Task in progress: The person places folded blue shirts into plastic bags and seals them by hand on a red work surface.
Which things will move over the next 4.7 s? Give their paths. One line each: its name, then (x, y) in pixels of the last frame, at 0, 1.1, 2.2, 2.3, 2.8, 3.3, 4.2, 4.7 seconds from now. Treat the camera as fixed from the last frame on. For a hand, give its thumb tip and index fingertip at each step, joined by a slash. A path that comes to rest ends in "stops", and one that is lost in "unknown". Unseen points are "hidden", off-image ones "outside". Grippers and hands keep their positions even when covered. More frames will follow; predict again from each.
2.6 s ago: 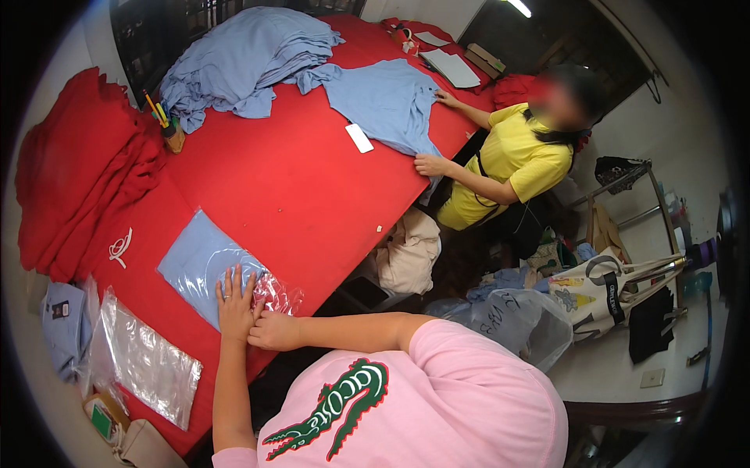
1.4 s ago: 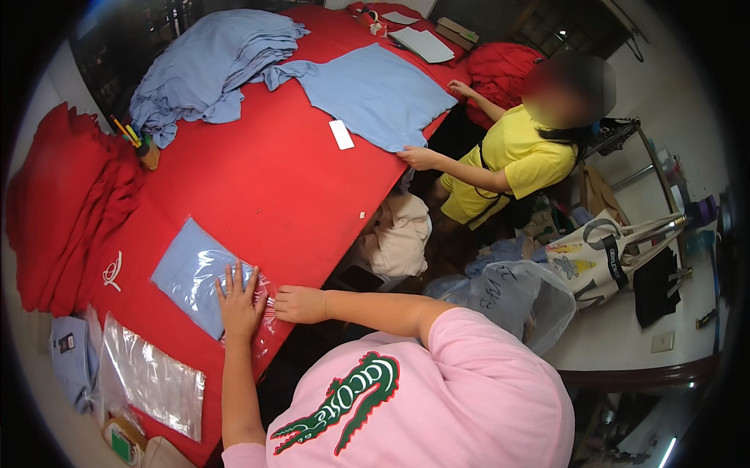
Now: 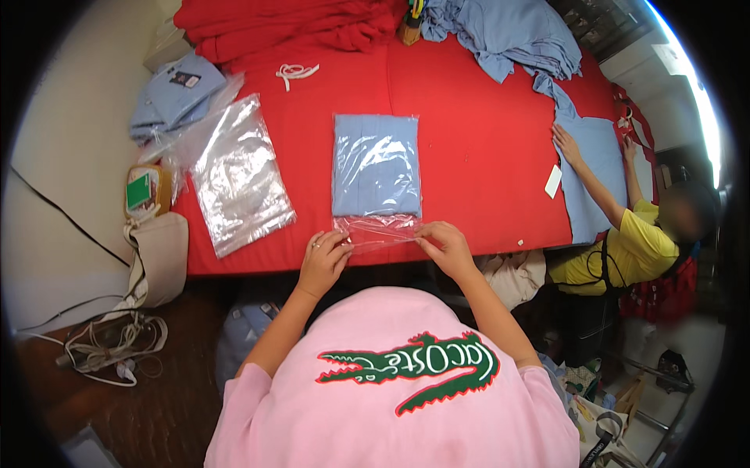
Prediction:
folded blue shirt in clear bag: (376, 166) (378, 162) (375, 161) (378, 157) (372, 157) (373, 159) (366, 148) (335, 139)
left hand: (351, 254)/(349, 245) (341, 194)/(345, 196) (385, 175)/(378, 147) (387, 173)/(381, 145) (374, 152)/(369, 126) (377, 158)/(370, 134) (362, 202)/(366, 181) (285, 143)/(293, 113)
right hand: (421, 240)/(421, 235) (426, 172)/(419, 167) (391, 192)/(389, 161) (392, 190)/(391, 161) (379, 168)/(388, 133) (380, 176)/(387, 138) (411, 192)/(382, 176) (373, 169)/(367, 155)

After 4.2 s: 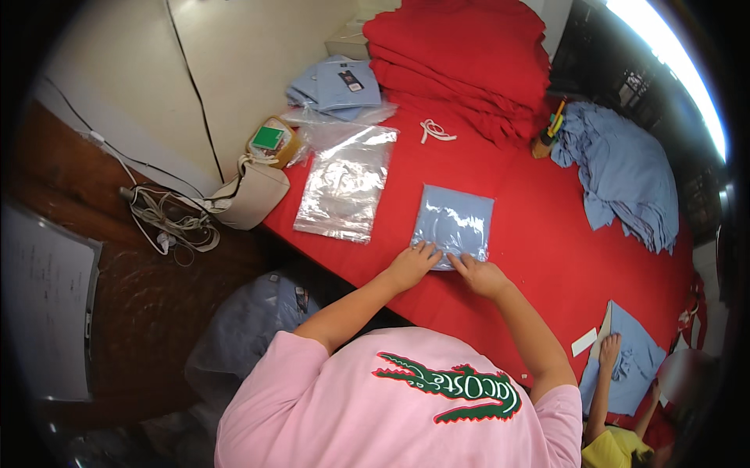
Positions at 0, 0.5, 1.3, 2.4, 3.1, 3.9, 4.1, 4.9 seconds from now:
folded blue shirt in clear bag: (454, 226) (425, 201) (322, 73) stops
single clear plastic bag: hidden hidden hidden (356, 188) (376, 181) (414, 256) (425, 262) (387, 279)
left hand: (425, 266)/(438, 251) (391, 186)/(409, 168) (343, 107)/(345, 78) (353, 174)/(354, 161) (353, 168)/(348, 166) (355, 162)/(351, 144) (348, 160)/(340, 143) (389, 210)/(387, 180)
right hand: (466, 281)/(452, 255) (446, 245)/(448, 231) (396, 192)/(400, 189) (396, 160)/(398, 157) (405, 161)/(400, 166) (447, 293)/(435, 288) (446, 306)/(434, 301) (420, 298)/(421, 314)

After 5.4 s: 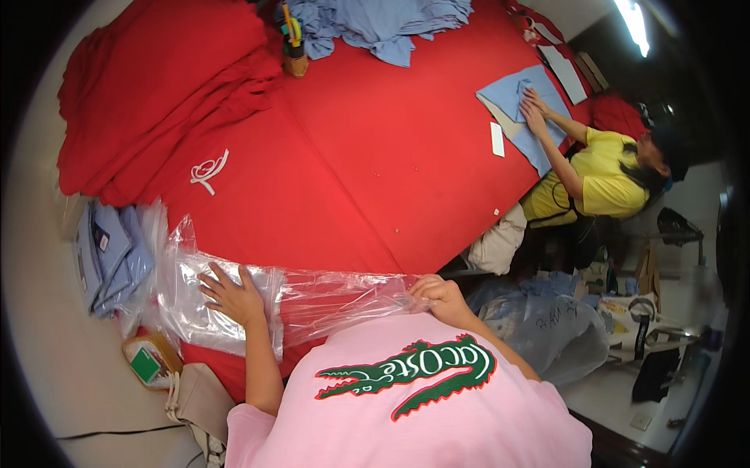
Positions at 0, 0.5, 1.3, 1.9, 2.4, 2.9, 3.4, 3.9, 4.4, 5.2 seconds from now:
single clear plastic bag: (346, 302) (340, 291) (326, 295) (426, 261) (481, 193) (422, 236) (411, 247) (412, 251) (393, 246) (417, 255)
right hand: (420, 304)/(414, 310) (438, 290)/(426, 297) (373, 290)/(385, 298) (477, 267)/(471, 266) (491, 241)/(478, 223) (458, 198)/(446, 175) (415, 195)/(409, 193) (424, 204)/(415, 202) (408, 198)/(393, 210) (439, 205)/(438, 216)

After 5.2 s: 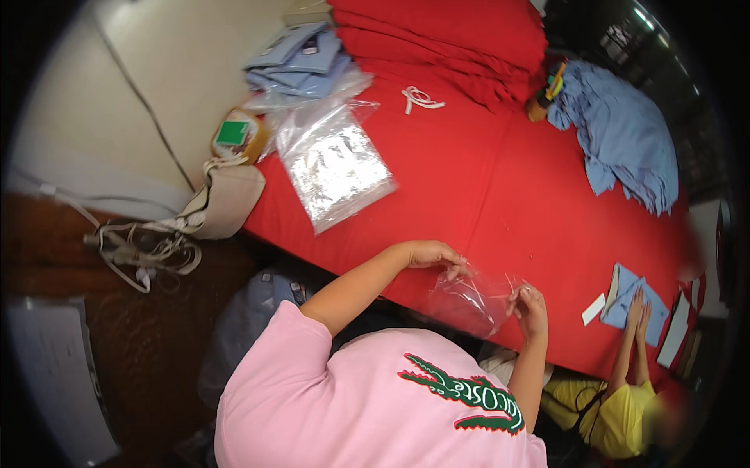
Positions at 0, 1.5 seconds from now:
single clear plastic bag: (472, 300) (474, 333)
left hand: (463, 262)/(450, 277) (444, 314)/(439, 318)
right hand: (523, 288)/(514, 295) (511, 329)/(498, 330)

